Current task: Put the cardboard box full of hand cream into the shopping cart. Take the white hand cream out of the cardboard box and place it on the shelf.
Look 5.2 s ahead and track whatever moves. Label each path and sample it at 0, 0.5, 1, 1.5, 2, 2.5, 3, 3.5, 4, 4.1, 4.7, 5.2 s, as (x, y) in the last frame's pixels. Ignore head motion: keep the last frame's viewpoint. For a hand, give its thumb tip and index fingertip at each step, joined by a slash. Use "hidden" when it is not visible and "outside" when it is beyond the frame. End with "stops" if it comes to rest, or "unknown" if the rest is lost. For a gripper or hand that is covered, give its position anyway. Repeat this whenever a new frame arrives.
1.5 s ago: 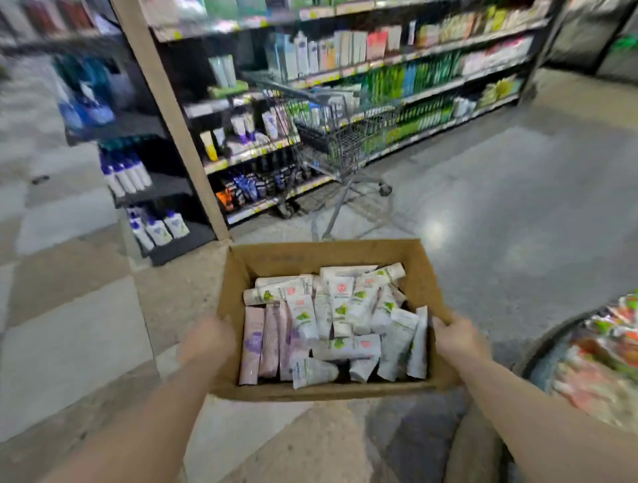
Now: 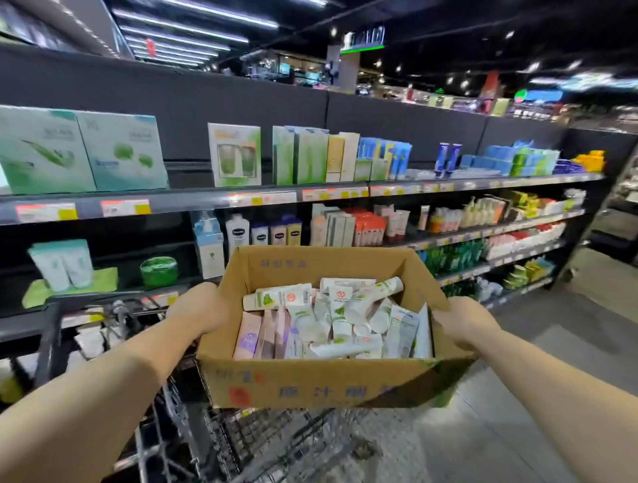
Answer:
cardboard box of hand cream: (332, 329) (289, 320) (308, 336) (306, 345) (308, 338) (308, 338) (308, 338) (308, 338) hidden hidden hidden hidden
white hand cream tube: (341, 309) (341, 309) (341, 309) (341, 309) (341, 309) (299, 315) (308, 282) (393, 187) (530, 176) (540, 173) (505, 162) (509, 162)
white hand cream tube: (279, 297) (279, 297) (279, 297) (279, 297) (291, 289) (288, 303) (305, 259) (374, 197) (479, 183) (489, 181) (468, 168) (485, 165)
right hand: (439, 304)/(447, 321) (339, 304)/(343, 313) (346, 339)/(348, 344) (338, 348)/(338, 337) (308, 362)/(318, 357) (303, 375)/(307, 374) (295, 355)/(301, 354) (343, 257)/(345, 254) (474, 205)/(472, 200) (485, 200)/(483, 195) (471, 184)/(474, 180) (486, 177)/(486, 175)

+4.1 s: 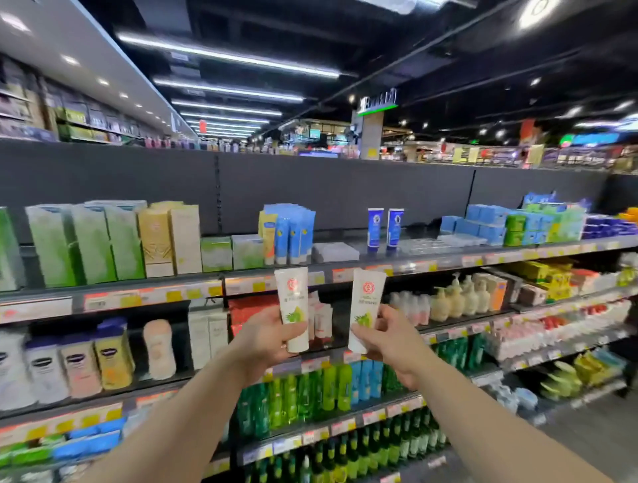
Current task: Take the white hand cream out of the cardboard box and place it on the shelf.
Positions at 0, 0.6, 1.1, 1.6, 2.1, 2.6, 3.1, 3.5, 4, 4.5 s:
white hand cream tube: (365, 310) (394, 261) (448, 246) (418, 218) (397, 225) (392, 230) (411, 223) stops
white hand cream tube: (294, 309) (352, 259) (411, 246) (411, 234) (411, 227) (420, 228) (427, 222) (429, 209) (415, 222) (414, 226)
left hand: (304, 327)/(309, 315) (359, 273)/(357, 266) (413, 259)/(410, 254) (405, 250)/(403, 243) (405, 241)/(401, 236) (414, 243)/(408, 237) (423, 234)/(417, 229) (430, 242)/(417, 236) (430, 247)/(417, 241) (430, 247)/(416, 241)
right hand: (351, 327)/(355, 314) (384, 276)/(389, 269) (438, 256)/(440, 252) (412, 226)/(413, 224) (393, 235)/(397, 234) (391, 237)/(392, 237) (422, 213)/(417, 221) (419, 214)/(417, 211) (408, 226)/(404, 224) (407, 231)/(401, 227)

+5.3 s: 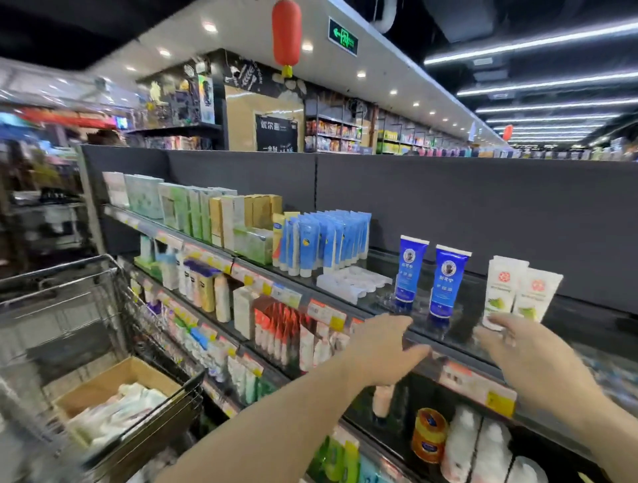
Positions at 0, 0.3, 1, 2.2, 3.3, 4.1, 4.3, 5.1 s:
white hand cream tube: hidden hidden hidden hidden (138, 386) (149, 324) (153, 349) outside
white hand cream tube: hidden hidden hidden (85, 411) (88, 417) (136, 305) (142, 326) outside
left hand: (428, 344)/(412, 319) (194, 351)/(186, 317) (7, 336)/outside (109, 392)/(114, 385) (90, 415)/(86, 419) (148, 308)/(143, 318) (150, 344)/(147, 352) outside
right hand: (475, 329)/(480, 320) (215, 347)/(246, 316) (52, 324)/(82, 304) (129, 368)/(145, 366) (127, 388)/(128, 392) (136, 328)/(136, 324) (138, 352)/(141, 348) outside

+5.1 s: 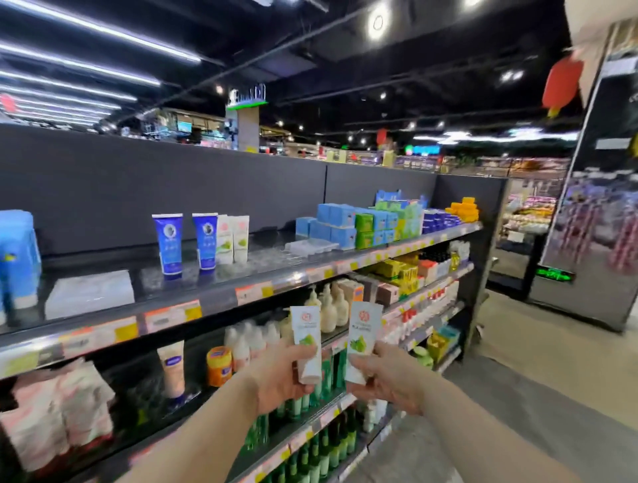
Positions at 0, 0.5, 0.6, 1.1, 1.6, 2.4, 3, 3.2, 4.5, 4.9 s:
white hand cream tube: (361, 342) (296, 229) (284, 224) (251, 237) (250, 240) (256, 237) stops
white hand cream tube: (307, 343) (272, 233) (264, 232) (258, 237) (261, 235) (272, 230) (270, 234) (271, 234) hidden hidden
left hand: (315, 350)/(317, 341) (277, 246)/(275, 236) (270, 245)/(265, 237) (259, 248)/(253, 240) (261, 245)/(255, 236) (273, 255)/(266, 255) stops
right hand: (347, 360)/(346, 350) (289, 241)/(289, 236) (278, 237)/(278, 232) (253, 249)/(251, 243) (251, 251)/(251, 251) (268, 236)/(263, 233) (265, 240)/(261, 241) (267, 240)/(262, 240) unknown

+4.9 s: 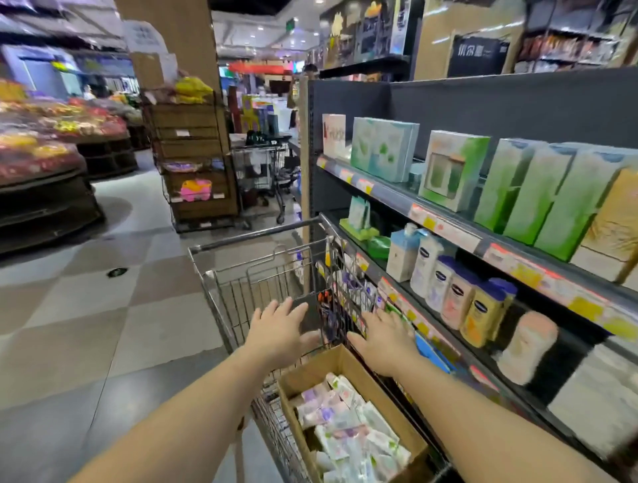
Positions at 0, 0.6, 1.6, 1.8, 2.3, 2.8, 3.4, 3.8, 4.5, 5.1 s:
white hand cream tube: hidden hidden (357, 409) (369, 407) (375, 437) (379, 406) outside hidden hidden hidden
white hand cream tube: hidden (343, 388) (343, 388) (343, 388) (343, 391) (364, 373) outside hidden hidden hidden
left hand: (320, 327)/(306, 297) (332, 366)/(336, 346) (349, 406)/(350, 409) (354, 400)/(361, 401) (334, 380)/(339, 380) (360, 380)/(363, 383) outside unknown
right hand: (349, 329)/(364, 307) (374, 361)/(392, 357) (356, 400)/(359, 412) (358, 395)/(356, 399) (365, 423)/(366, 427) (369, 398)/(370, 399) outside unknown

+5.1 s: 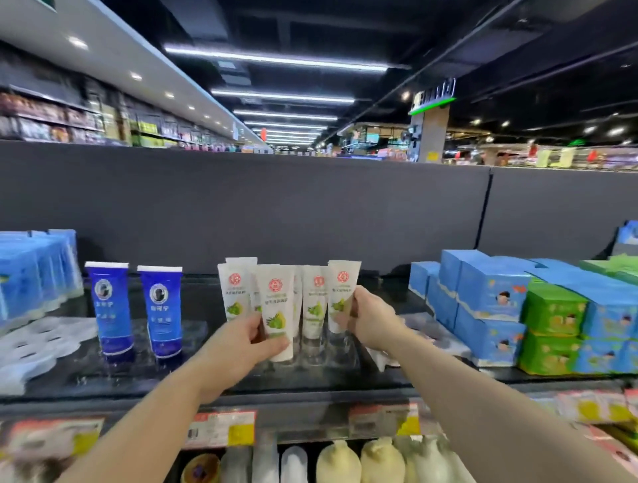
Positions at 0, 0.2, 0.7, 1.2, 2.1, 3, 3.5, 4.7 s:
white hand cream tube: (277, 311) (281, 312) (278, 311) (264, 293) (223, 308) (125, 362) hidden hidden
left hand: (289, 341)/(291, 319) (290, 340)/(291, 316) (288, 341)/(290, 317) (280, 325)/(273, 293) (232, 371)/(249, 355) outside unknown
right hand: (331, 314)/(340, 302) (330, 314)/(337, 300) (332, 319)/(339, 308) (258, 310)/(265, 302) (227, 326)/(236, 324) outside unknown

